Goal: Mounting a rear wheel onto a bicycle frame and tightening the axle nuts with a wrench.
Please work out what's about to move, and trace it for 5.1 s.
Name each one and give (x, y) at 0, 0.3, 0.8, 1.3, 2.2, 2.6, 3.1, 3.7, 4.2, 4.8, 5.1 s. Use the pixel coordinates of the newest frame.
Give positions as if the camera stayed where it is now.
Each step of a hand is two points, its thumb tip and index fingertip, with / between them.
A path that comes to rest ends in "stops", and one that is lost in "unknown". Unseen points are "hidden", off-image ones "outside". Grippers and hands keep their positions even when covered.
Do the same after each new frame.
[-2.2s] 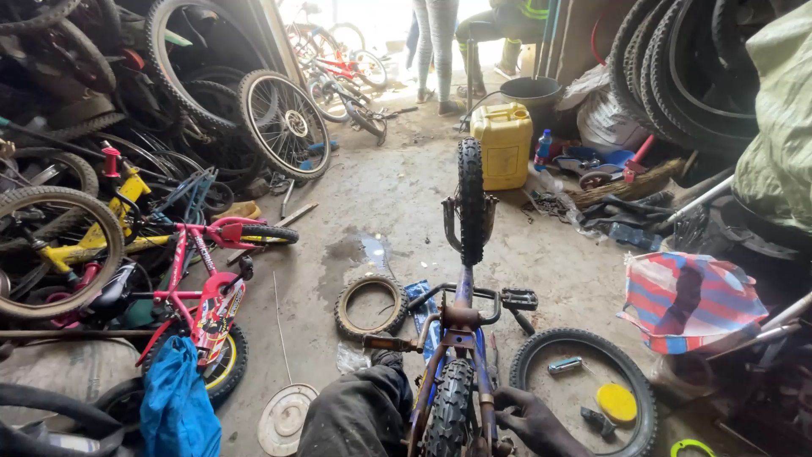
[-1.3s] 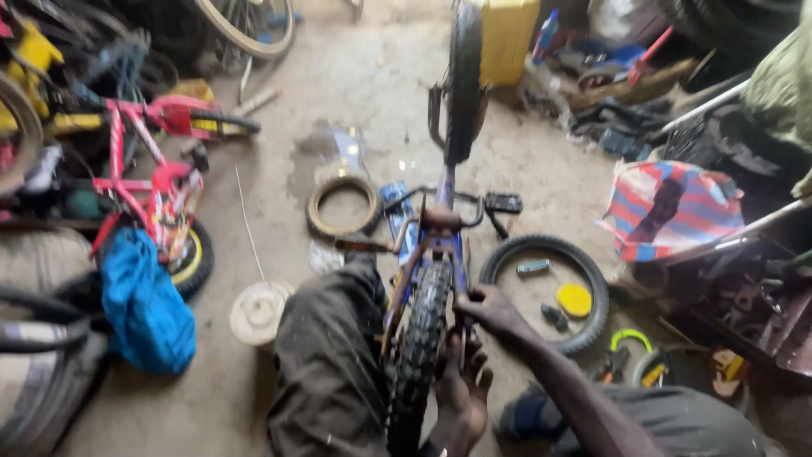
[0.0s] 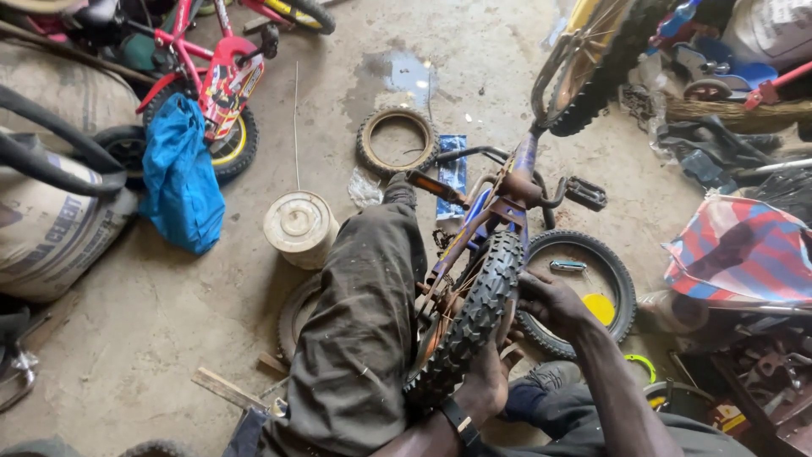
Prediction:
small blue bicycle frame: (518, 190) (523, 189) (543, 181) (543, 186) (554, 186) (551, 182) (551, 180) (548, 178) (545, 172) (544, 177) (542, 180)
rear wheel with knobby black tire: (467, 317) (465, 312) (479, 308) (520, 316) (505, 321) (505, 320) (505, 317) (504, 319) (508, 308) stops
left hand: (503, 312)/(517, 323) (494, 314)/(509, 315) (529, 398)/(562, 412) (535, 357)/(501, 302) (442, 427)/(448, 375) (493, 324)/(488, 300) (488, 274)/(488, 247) (484, 174)/(482, 162) (510, 133)/(501, 123) (471, 197)/(467, 192) (495, 121)/(492, 112)
right hand: (523, 277)/(508, 272) (521, 277)/(509, 276) (537, 269)/(524, 276) (546, 274)/(536, 283) (556, 272)/(547, 294) (558, 271)/(547, 288) (558, 272)/(549, 290) (554, 269)/(547, 276) (553, 264)/(545, 269) (555, 263)/(552, 276) (551, 265)/(546, 276)

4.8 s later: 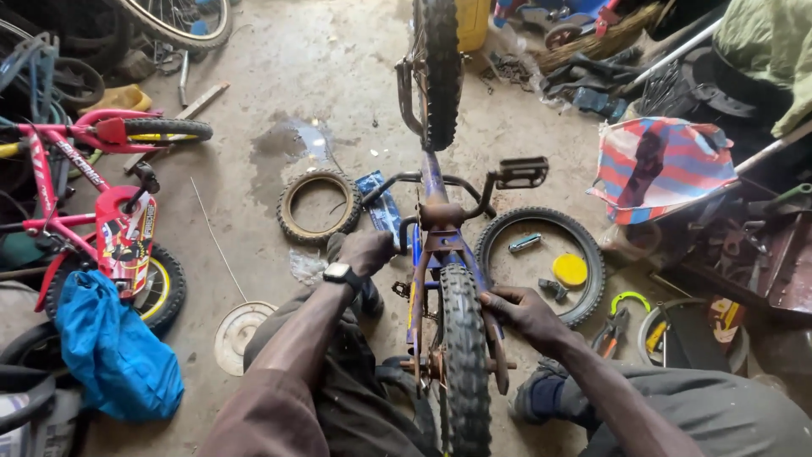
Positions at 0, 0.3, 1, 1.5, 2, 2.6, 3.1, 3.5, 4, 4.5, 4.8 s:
small blue bicycle frame: (440, 217) (438, 222) (443, 222) (433, 217) (441, 222) (430, 232) (431, 243) (434, 240) (434, 234) (437, 232) (442, 231)
rear wheel with knobby black tire: (463, 362) (461, 365) (470, 358) (474, 356) (476, 362) (469, 376) (464, 383) (469, 376) (467, 373) (469, 377) (465, 380)
left hand: (392, 256)/(386, 253) (378, 183)/(371, 176) (392, 217)/(381, 222) (377, 175)/(371, 170) (400, 251)/(388, 238) (407, 379)/(413, 363) (406, 377)/(420, 382) (409, 372)/(419, 380) (409, 368)/(415, 373) (418, 376)/(423, 373) (415, 386)/(421, 381)
right hand: (479, 302)/(482, 314) (477, 303)/(479, 315) (487, 305)/(476, 304) (489, 299)/(478, 298) (491, 298)/(482, 299) (491, 303)/(478, 303) (488, 309)/(478, 318) (490, 307)/(486, 310) (494, 301)/(491, 307) (485, 302)/(481, 310) (485, 305)/(484, 315)

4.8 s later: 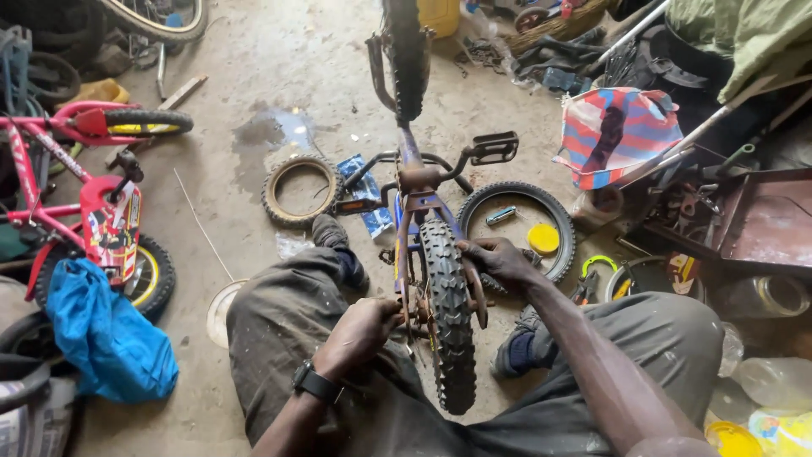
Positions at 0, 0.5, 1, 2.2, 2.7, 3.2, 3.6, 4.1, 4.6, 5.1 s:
left hand: (399, 320)/(405, 317) (403, 320)/(407, 319) (404, 320)/(402, 323) (402, 334)/(391, 326) (422, 349)/(397, 324) (418, 345)/(403, 321) (418, 347)/(411, 319) (426, 343)/(423, 311) stops
right hand: (461, 247)/(461, 257) (461, 246)/(462, 255) (462, 248)/(463, 256) (466, 253)/(463, 260) (464, 253)/(471, 275) (463, 251)/(470, 273) (463, 252)/(461, 266) (486, 230)/(470, 249) (509, 282)/(503, 296) (496, 301)/(490, 311)

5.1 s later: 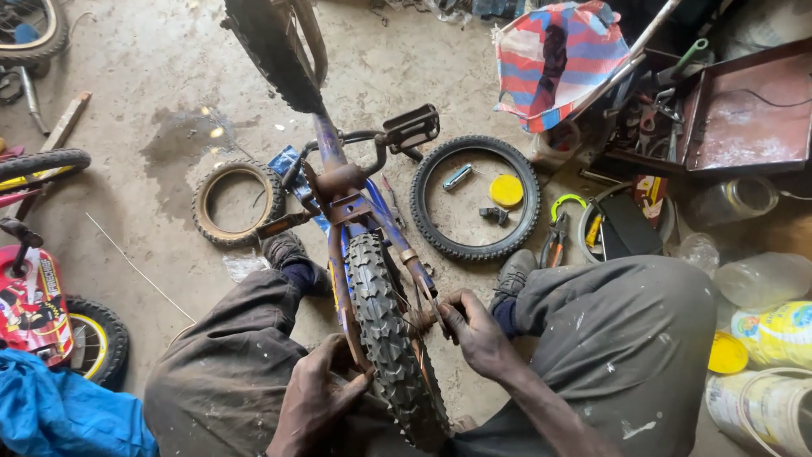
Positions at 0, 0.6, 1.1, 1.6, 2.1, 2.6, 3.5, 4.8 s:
small blue bicycle frame: (340, 183) (332, 190) (324, 187) (310, 194) (306, 198) (308, 199) (299, 198) (297, 213)
rear wheel with knobby black tire: (393, 336) (392, 348) (387, 348) (379, 354) (375, 356) (385, 355) (378, 346) (372, 358)
left hand: (370, 376)/(360, 341) (373, 380)/(364, 351) (370, 380)/(359, 339) (365, 385)/(358, 350) (362, 386)/(350, 362) (341, 380)/(348, 347) (330, 357)/(353, 366) (325, 339)/(336, 350)
right hand: (444, 306)/(443, 313) (444, 302)/(435, 327) (443, 294)/(435, 320) (436, 304)/(430, 320) (432, 304)/(417, 326) (439, 303)/(426, 313) (437, 301)/(425, 320) (422, 301)/(416, 308)

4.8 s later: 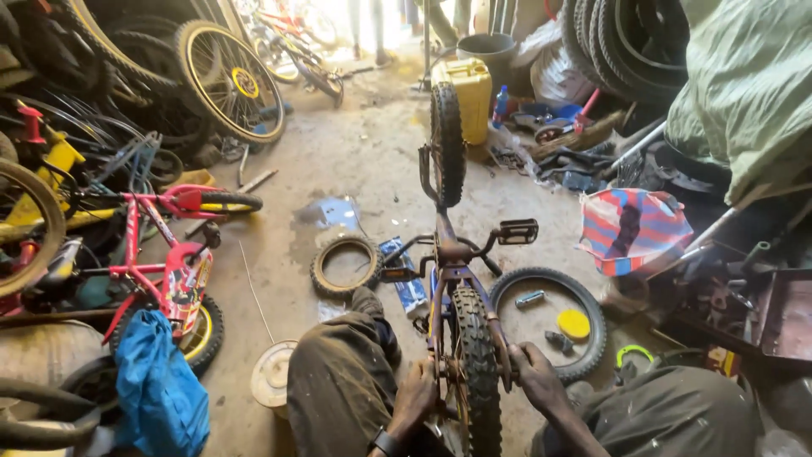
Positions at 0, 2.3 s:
small blue bicycle frame: (453, 255) (577, 250)
rear wheel with knobby black tire: (473, 371) (562, 293)
left hand: (430, 359)/(432, 374) outside/(784, 403)
right hand: (515, 348)/(506, 358) outside

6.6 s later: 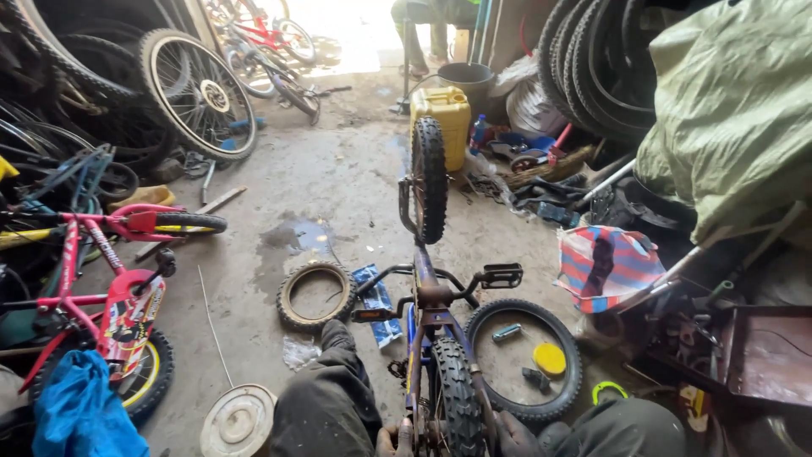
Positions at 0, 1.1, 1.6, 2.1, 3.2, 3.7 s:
rear wheel with knobby black tire: (455, 404) hidden (451, 434) (456, 437) (457, 416) (457, 409)

